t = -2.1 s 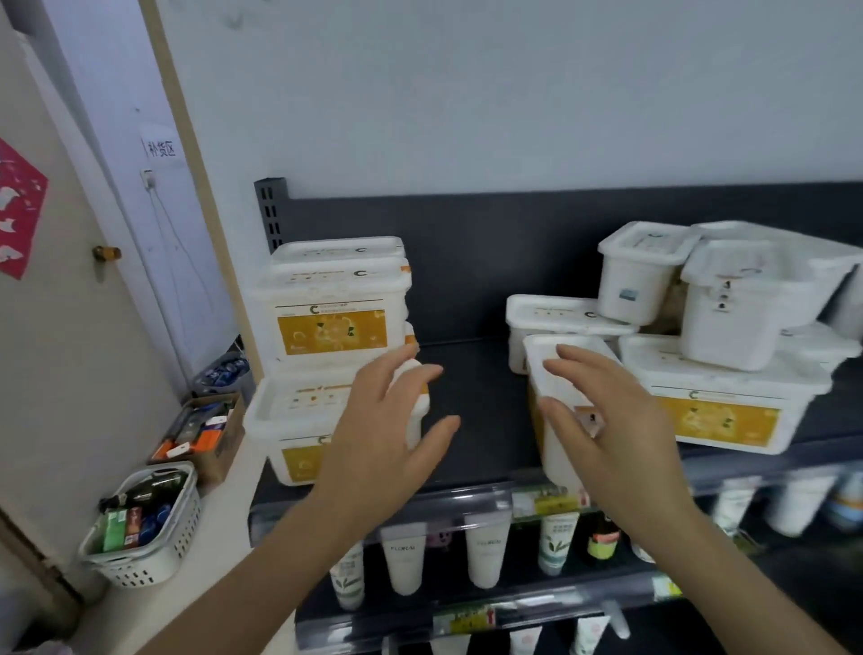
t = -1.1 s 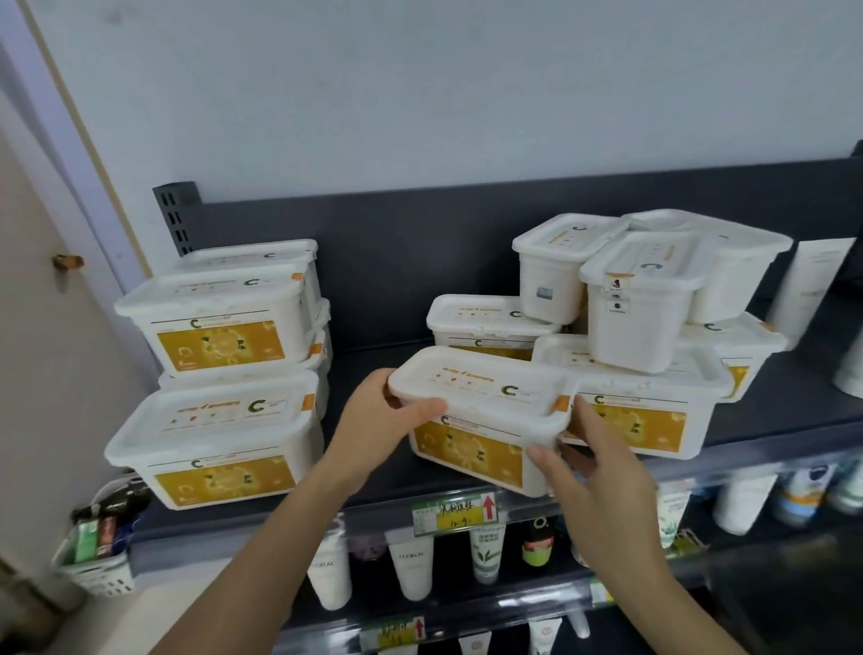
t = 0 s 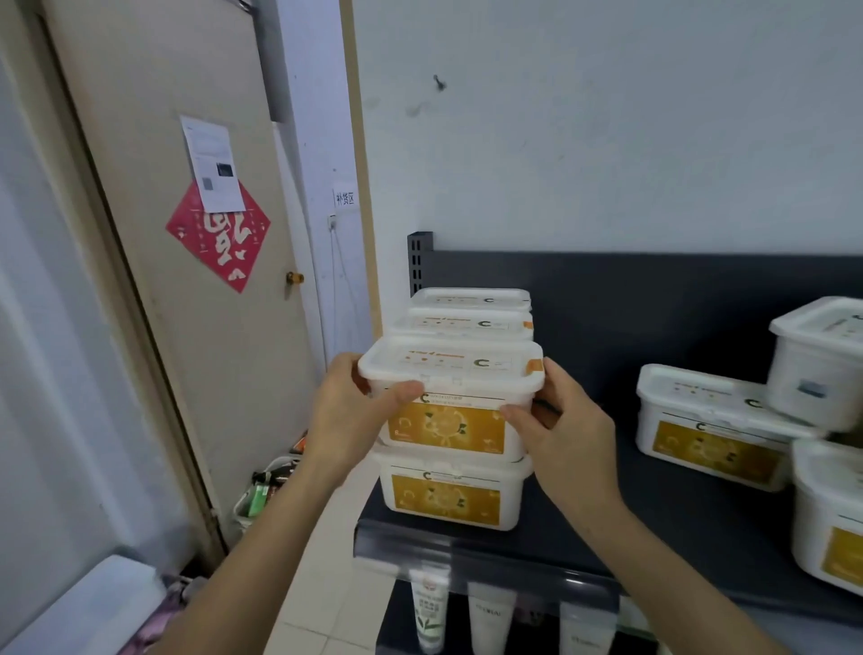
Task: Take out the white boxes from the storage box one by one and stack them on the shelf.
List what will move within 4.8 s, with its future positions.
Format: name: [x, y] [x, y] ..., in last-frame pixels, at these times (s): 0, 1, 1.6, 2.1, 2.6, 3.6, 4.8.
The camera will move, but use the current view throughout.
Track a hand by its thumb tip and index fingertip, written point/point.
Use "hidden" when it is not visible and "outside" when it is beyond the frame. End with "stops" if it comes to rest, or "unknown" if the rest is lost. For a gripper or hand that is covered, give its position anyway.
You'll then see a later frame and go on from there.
white lidded box with yellow label and blue sticker: [820, 362] [820, 362] [820, 362] [820, 362] [820, 362] [820, 362] [851, 374]
left hand: [415, 382]/[383, 363] [783, 414]/[762, 358] outside outside outside outside outside
right hand: [505, 408]/[524, 354] outside outside outside outside outside outside

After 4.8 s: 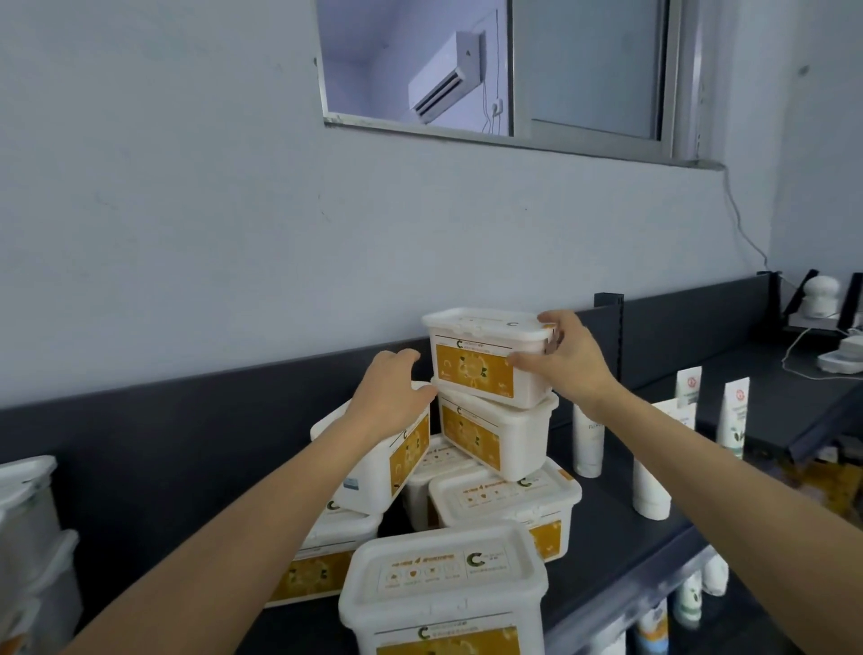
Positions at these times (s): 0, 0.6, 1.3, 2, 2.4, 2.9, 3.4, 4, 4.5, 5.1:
white lidded box with yellow label and blue sticker: [380, 456] [383, 451] [350, 454] [301, 469] [298, 470] [236, 475] [179, 482] [153, 487] stops
white lidded box with yellow label: [321, 556] [321, 556] [321, 556] [321, 556] [293, 565] [239, 569] [189, 572] [170, 574] [168, 550] [168, 550]
left hand: [434, 380]/[418, 344] [397, 389]/[386, 360] [279, 446]/[293, 431] [245, 464]/[224, 451] [247, 486]/[208, 450] [197, 563]/[161, 528] [175, 607]/[152, 563] [168, 613]/[143, 576] [322, 579]/[312, 530] [380, 597]/[377, 566]
right hand: [508, 357]/[539, 314] [497, 356]/[540, 306] [398, 403]/[405, 375] [353, 422]/[349, 427] [354, 428]/[375, 441] [298, 424]/[296, 439] [236, 430]/[243, 458] [224, 426]/[222, 467] [361, 504]/[359, 487] [507, 601]/[499, 575]

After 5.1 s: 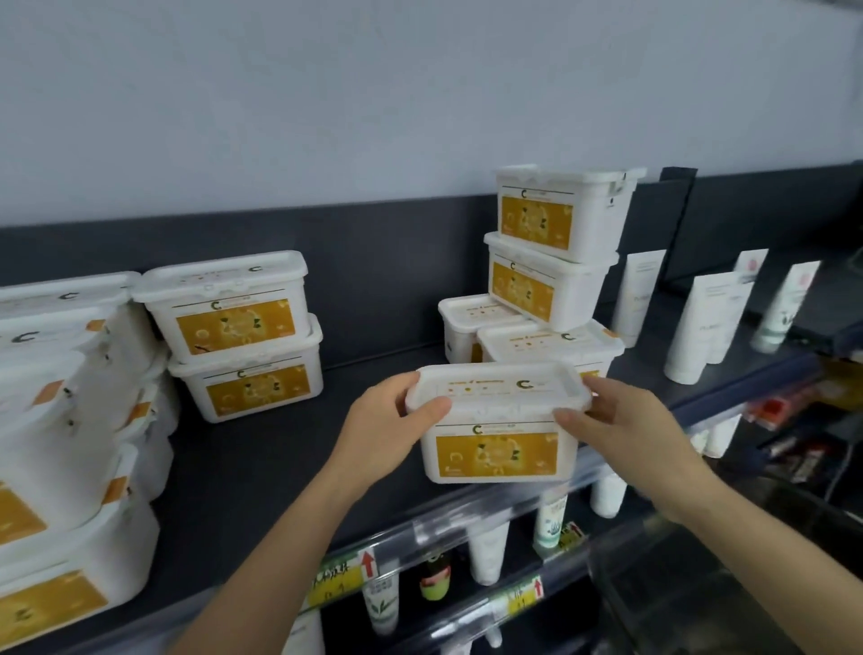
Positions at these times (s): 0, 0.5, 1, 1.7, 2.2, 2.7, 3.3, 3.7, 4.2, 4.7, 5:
white lidded box with yellow label: [562, 213] [562, 213] [562, 213] [562, 213] [555, 213] [546, 219] [424, 233] [282, 326] [245, 339] [235, 341] [235, 341]
white lidded box with yellow label: [498, 423] [323, 420] [260, 408] [277, 411] stops
left hand: [443, 401]/[440, 379] [285, 402]/[257, 386] [237, 449]/[240, 416] [433, 348]/[433, 328] [526, 255]/[523, 239] [514, 211]/[509, 180] [379, 236]/[377, 185] [234, 345]/[208, 286] [249, 399]/[175, 349] [358, 367]/[349, 325] [453, 330]/[450, 308]
right hand: [556, 411]/[550, 394] [383, 406]/[376, 386] [305, 394]/[313, 370] [479, 331]/[482, 297] [592, 193]/[657, 139] [566, 200]/[631, 140] [456, 210]/[501, 141] [324, 319]/[344, 240] [295, 338]/[302, 272] [399, 298]/[401, 243] [542, 269]/[553, 227]

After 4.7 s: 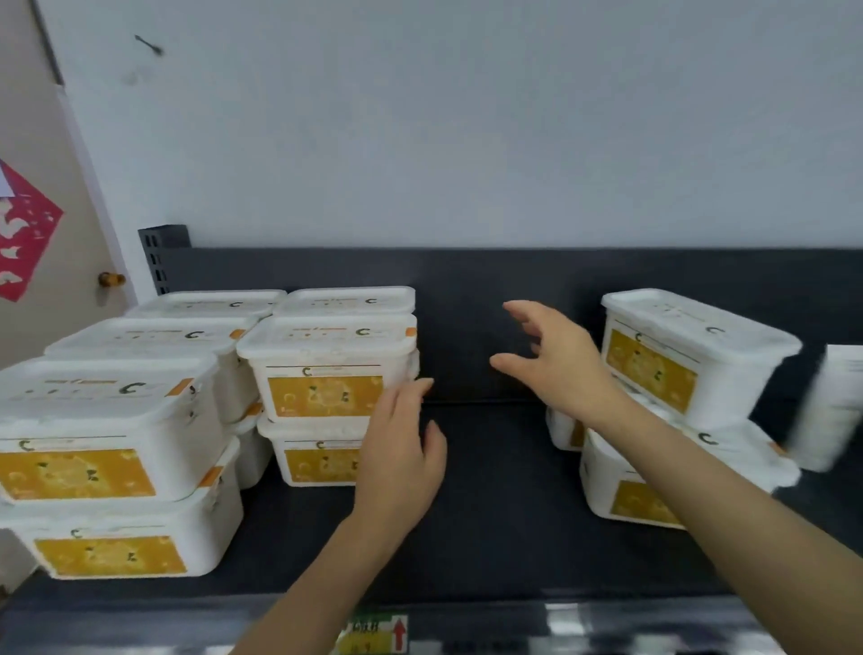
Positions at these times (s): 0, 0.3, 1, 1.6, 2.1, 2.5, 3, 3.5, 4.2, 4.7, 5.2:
white lidded box with yellow label: [688, 358] [668, 348] [646, 340] [639, 344] [638, 345] [538, 333] [495, 329] stops
white lidded box with yellow label: [667, 475] [667, 475] [667, 475] [667, 475] [667, 475] [667, 475] [667, 475] [682, 469] [537, 437] [520, 428] [499, 430]
white lidded box with yellow label: [566, 427] [566, 427] [566, 427] [566, 427] [611, 401] [542, 404] [507, 395] [502, 378] stops
left hand: [433, 418]/[433, 373] [549, 398]/[552, 372] [562, 377]/[554, 360] [610, 382]/[614, 352] [571, 396]/[559, 362] [514, 408]/[518, 369] [488, 404]/[471, 348] [592, 441]/[572, 401] [500, 438]/[470, 384] [485, 438]/[476, 388] [456, 453]/[464, 410]
right hand: [490, 354]/[505, 296] [680, 348]/[705, 298] [703, 358]/[677, 296] [692, 364]/[685, 286] [687, 380]/[668, 356] [593, 367]/[579, 355] [547, 364]/[535, 347] [728, 411]/[732, 408] [588, 397]/[584, 402] [567, 394]/[560, 392] [556, 400]/[544, 388]

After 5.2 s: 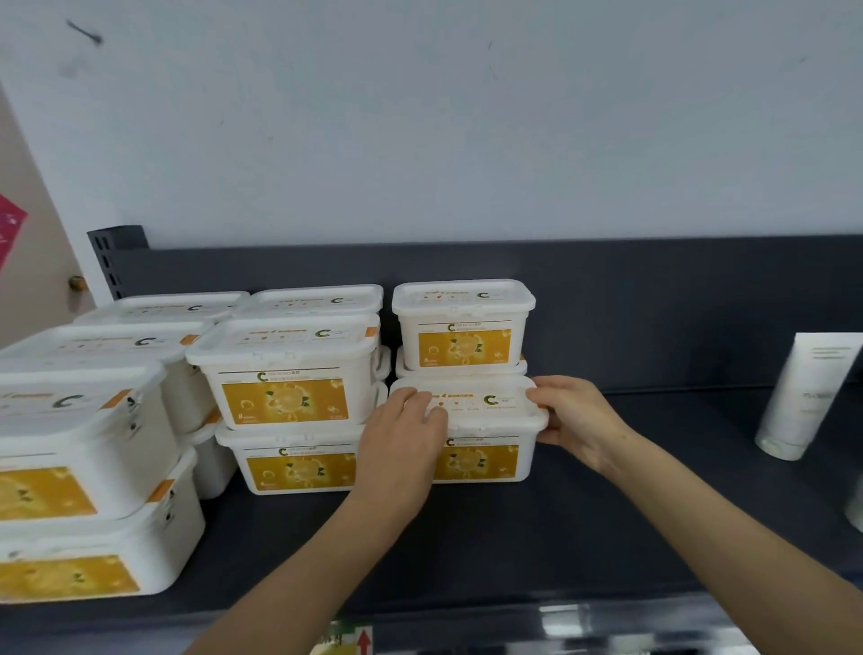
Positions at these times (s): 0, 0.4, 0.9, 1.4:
left hand: [424, 455]/[433, 411] [419, 466]/[427, 438] [428, 486]/[419, 428] [441, 513]/[428, 443]
right hand: [527, 398]/[515, 385] [530, 403]/[519, 401] [539, 408]/[524, 403] [529, 470]/[517, 435]

